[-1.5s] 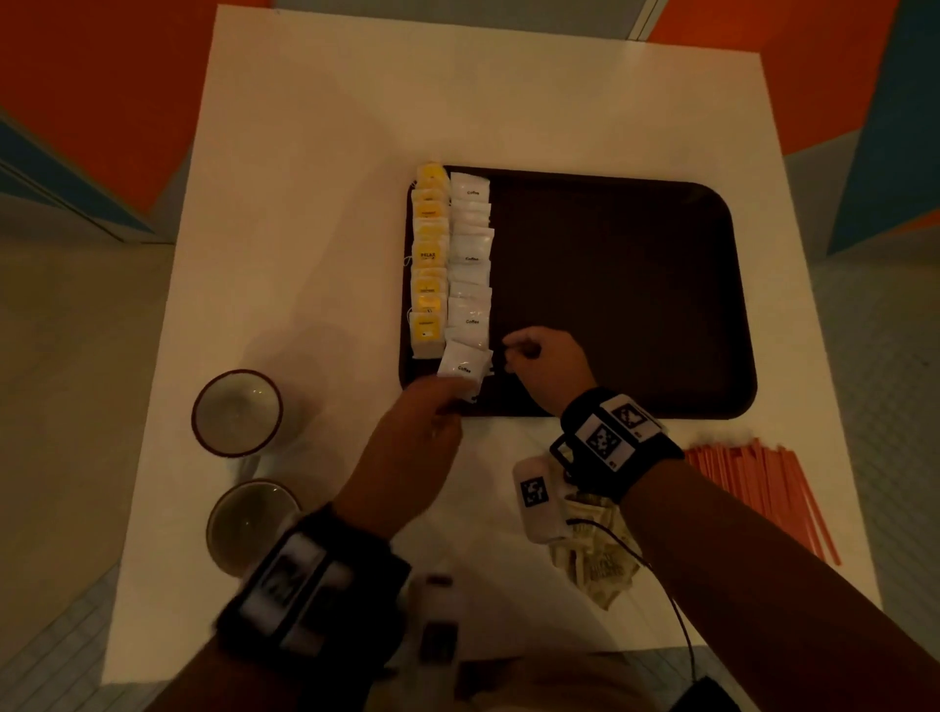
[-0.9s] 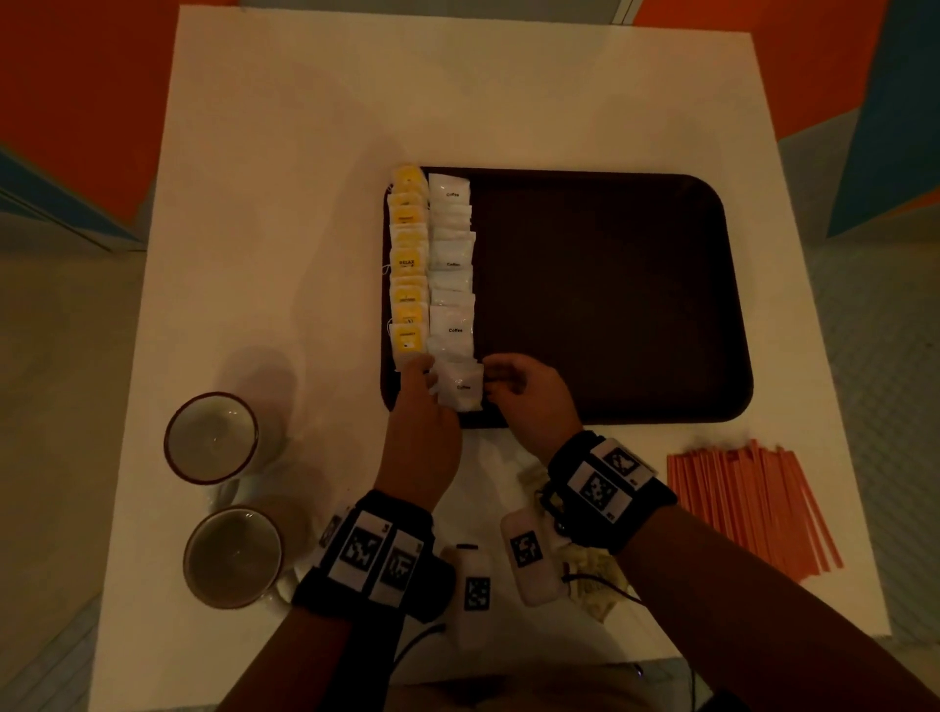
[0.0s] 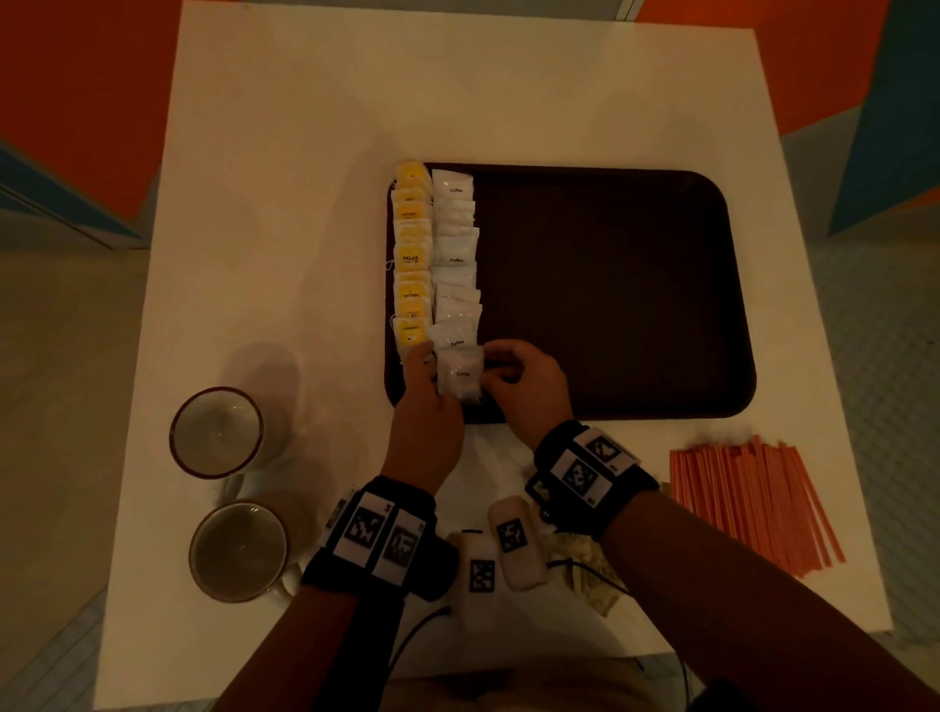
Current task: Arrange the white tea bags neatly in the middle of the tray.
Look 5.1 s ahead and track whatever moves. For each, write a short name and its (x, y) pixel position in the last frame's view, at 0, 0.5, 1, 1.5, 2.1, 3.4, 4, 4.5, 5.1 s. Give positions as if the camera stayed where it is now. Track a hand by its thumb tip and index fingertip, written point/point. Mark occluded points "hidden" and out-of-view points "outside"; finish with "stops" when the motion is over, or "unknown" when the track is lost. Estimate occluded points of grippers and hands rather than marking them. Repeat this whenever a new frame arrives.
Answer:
left hand: (443, 392)/(434, 338) (439, 402)/(448, 354) (441, 399)/(440, 346) (442, 399)/(444, 346) (442, 362)/(436, 307) (448, 366)/(442, 331) (421, 380)/(433, 351) unknown
right hand: (487, 376)/(482, 348) (506, 361)/(494, 334) (500, 369)/(484, 343) (502, 369)/(488, 340) (492, 352)/(473, 312) (476, 359)/(480, 327) (482, 382)/(494, 344) unknown

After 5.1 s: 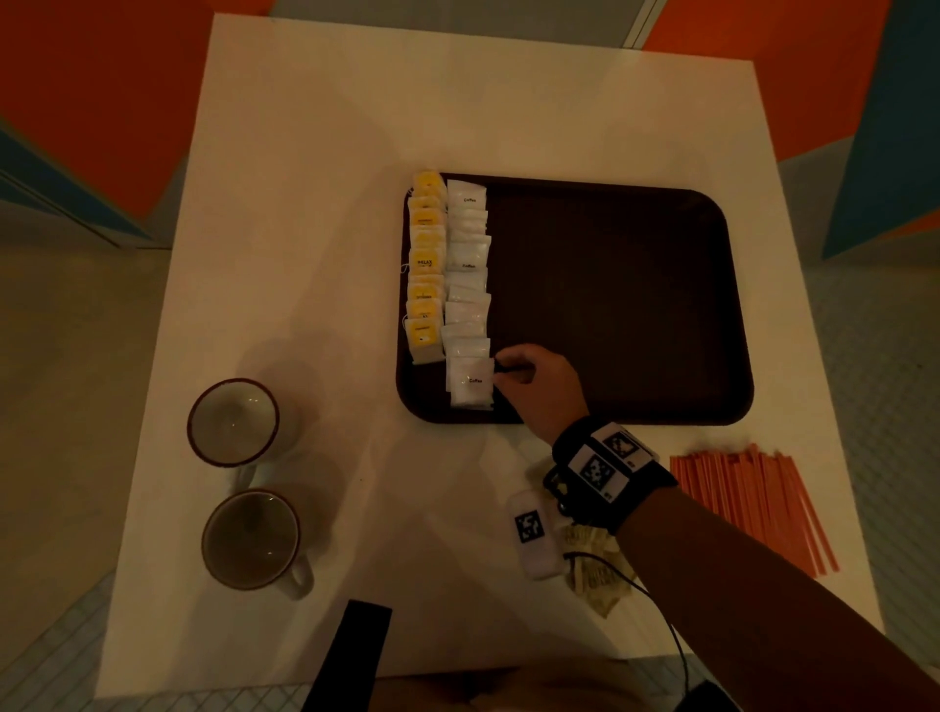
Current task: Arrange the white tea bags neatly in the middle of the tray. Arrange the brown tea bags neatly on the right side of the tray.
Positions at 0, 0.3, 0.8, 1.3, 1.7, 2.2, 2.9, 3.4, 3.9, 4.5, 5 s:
stack of brown tea bags: hidden hidden hidden (578, 481) (553, 479) (558, 466) (563, 403) (511, 424) (530, 426) (574, 381) (584, 368)
loose pile of brown tea bags: (598, 568) (598, 568) (598, 568) (639, 599) (662, 617) (739, 670) (670, 623) stops

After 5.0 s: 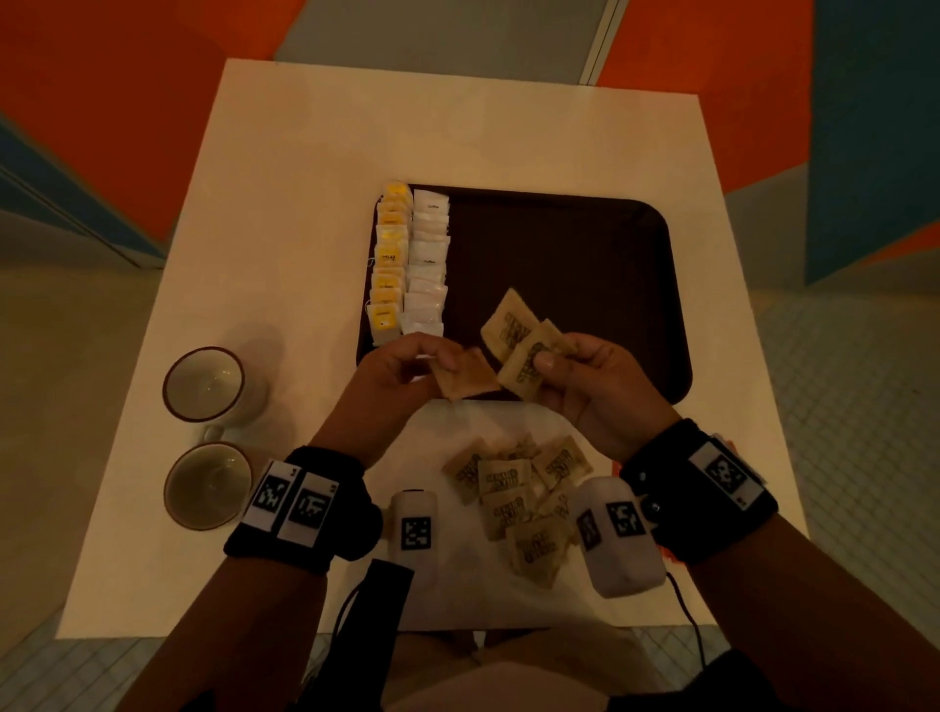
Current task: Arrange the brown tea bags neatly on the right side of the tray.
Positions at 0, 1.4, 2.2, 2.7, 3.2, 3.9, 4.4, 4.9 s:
stack of brown tea bags: (521, 345) (475, 360) (479, 391) (482, 372) (464, 383) (395, 435) (394, 443) (411, 452)
left hand: (458, 381)/(459, 366) (446, 343)/(455, 349) (441, 349)/(473, 361) (432, 343)/(466, 345) (477, 367)/(474, 339) (388, 397)/(402, 383) (387, 397)/(404, 398) (423, 416)/(419, 394)
right hand: (538, 363)/(520, 355) (501, 388)/(499, 376) (504, 377)/(497, 377) (496, 367)/(508, 353) (479, 374)/(469, 398) (497, 479)/(489, 471) (481, 447)/(478, 446) (504, 482)/(509, 447)

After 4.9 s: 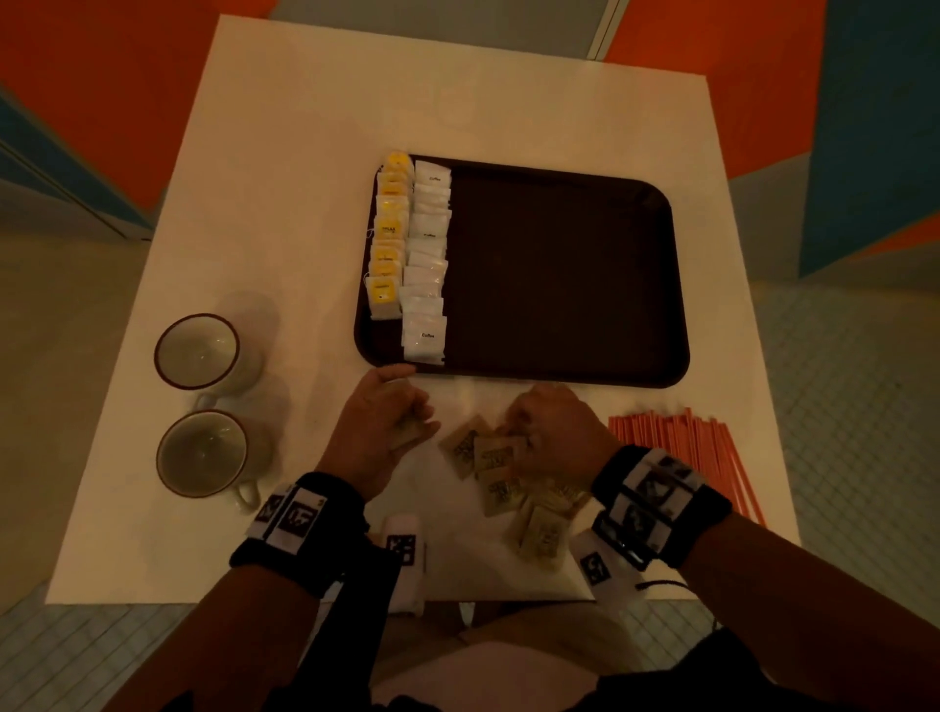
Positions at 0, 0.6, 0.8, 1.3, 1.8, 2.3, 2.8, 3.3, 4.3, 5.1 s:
stack of brown tea bags: (407, 427) (475, 433) (490, 411) (454, 374) (446, 383) (448, 386) (462, 350) (496, 202) stops
left hand: (422, 388)/(419, 367) (453, 432)/(456, 433) (466, 418)/(477, 402) (408, 319)/(478, 319) (414, 312)/(498, 333) (486, 360)/(492, 328) (458, 350)/(470, 334) (487, 203)/(483, 194) (471, 190)/(473, 172) (488, 201)/(490, 173)
right hand: (501, 457)/(507, 423) (512, 431)/(509, 425) (501, 418)/(494, 406) (463, 367)/(461, 351) (432, 439)/(423, 340) (437, 411)/(434, 353) (450, 391)/(452, 313) (507, 205)/(516, 192) (508, 225)/(519, 208) (513, 222)/(518, 196)

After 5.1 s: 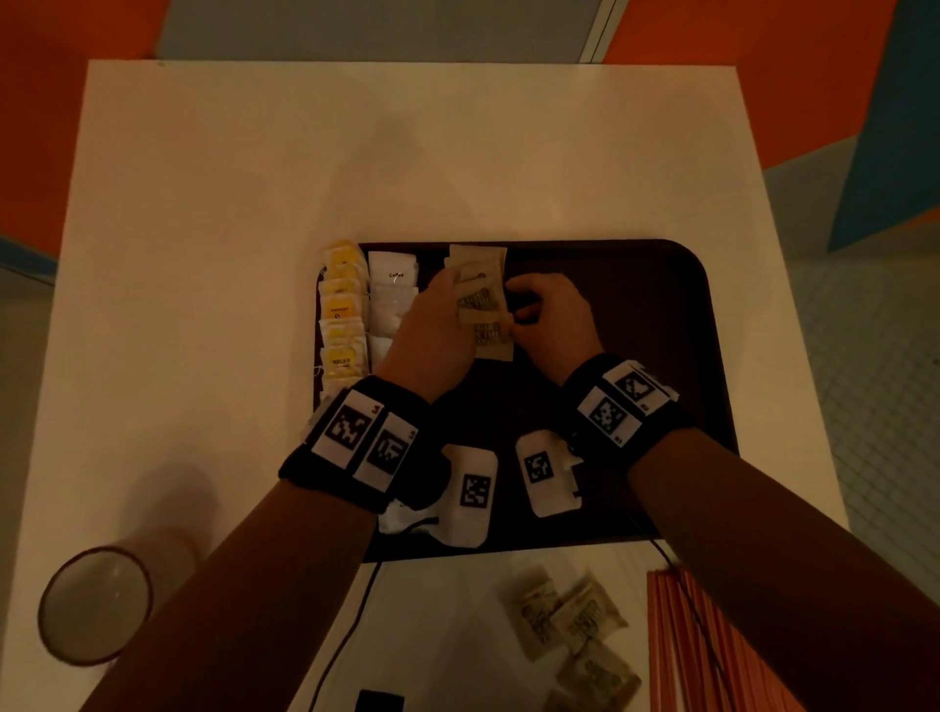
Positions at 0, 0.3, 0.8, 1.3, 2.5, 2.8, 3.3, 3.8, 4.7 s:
brown tea bag: (532, 611) (532, 611) (532, 611) (532, 611) (532, 611) (532, 611) (532, 611) (532, 611) (513, 639)
brown tea bag: (587, 614) (587, 614) (587, 614) (587, 614) (587, 614) (587, 614) (587, 614) (587, 614) (623, 622)
left hand: (469, 314)/(468, 269) (464, 310)/(467, 263) (464, 368)/(475, 313) (453, 363)/(459, 307) (470, 338)/(460, 275) (468, 333)/(455, 270) (467, 318)/(455, 257) (501, 634)/(502, 595) (472, 639)/(485, 631)
right hand: (505, 320)/(508, 282) (510, 312)/(508, 290) (503, 326)/(511, 314) (508, 340)/(513, 319) (509, 322)/(504, 293) (510, 328)/(501, 307) (504, 319)/(497, 292) (595, 598)/(571, 556) (665, 621)/(662, 628)

